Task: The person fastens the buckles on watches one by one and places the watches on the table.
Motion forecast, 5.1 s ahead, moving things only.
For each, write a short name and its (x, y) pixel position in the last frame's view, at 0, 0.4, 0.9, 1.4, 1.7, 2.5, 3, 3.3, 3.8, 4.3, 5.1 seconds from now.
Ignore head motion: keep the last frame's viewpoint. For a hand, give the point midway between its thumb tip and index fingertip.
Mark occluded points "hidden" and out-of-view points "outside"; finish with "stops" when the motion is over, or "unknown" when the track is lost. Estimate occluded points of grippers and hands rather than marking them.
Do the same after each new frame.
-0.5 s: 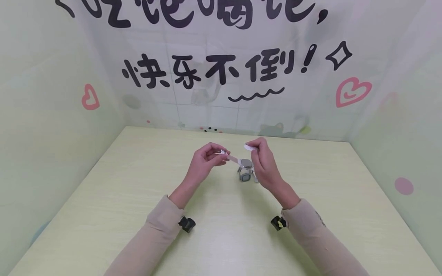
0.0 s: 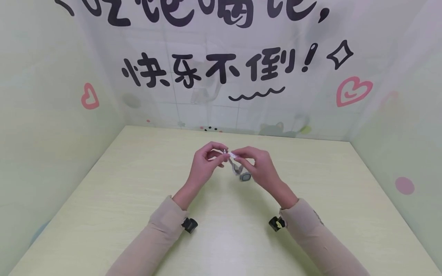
white strap watch: (239, 169) (236, 168) (235, 167) (235, 169) (235, 168) (230, 165) (227, 163) (227, 164) (228, 164) (227, 167) (225, 170)
left hand: (221, 152) (223, 153) (222, 153) (224, 152) (223, 149) (227, 154) (228, 160) stops
right hand: (227, 156) (227, 156) (227, 154) (230, 153) (228, 156) (227, 154) (231, 154) (237, 150) (231, 158) stops

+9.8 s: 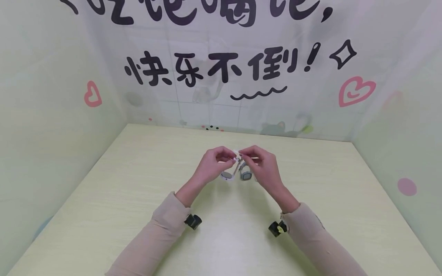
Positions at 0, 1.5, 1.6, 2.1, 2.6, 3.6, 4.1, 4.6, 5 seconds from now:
white strap watch: (228, 172) (228, 171) (228, 171) (229, 172) (232, 166) (236, 166) (236, 164) stops

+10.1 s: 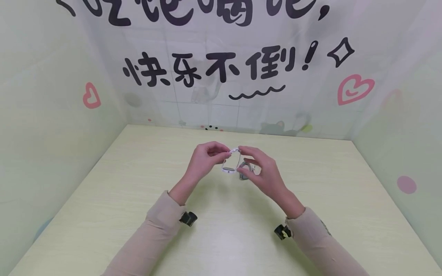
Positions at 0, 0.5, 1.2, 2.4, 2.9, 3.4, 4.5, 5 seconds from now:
white strap watch: (230, 166) (230, 166) (231, 164) (227, 157) (226, 157) (226, 158) (223, 163) (222, 169)
left hand: (224, 152) (222, 152) (224, 153) (216, 152) (216, 152) (215, 153) (213, 160) (211, 165)
right hand: (232, 160) (230, 162) (232, 158) (227, 152) (226, 152) (225, 153) (221, 159) (219, 163)

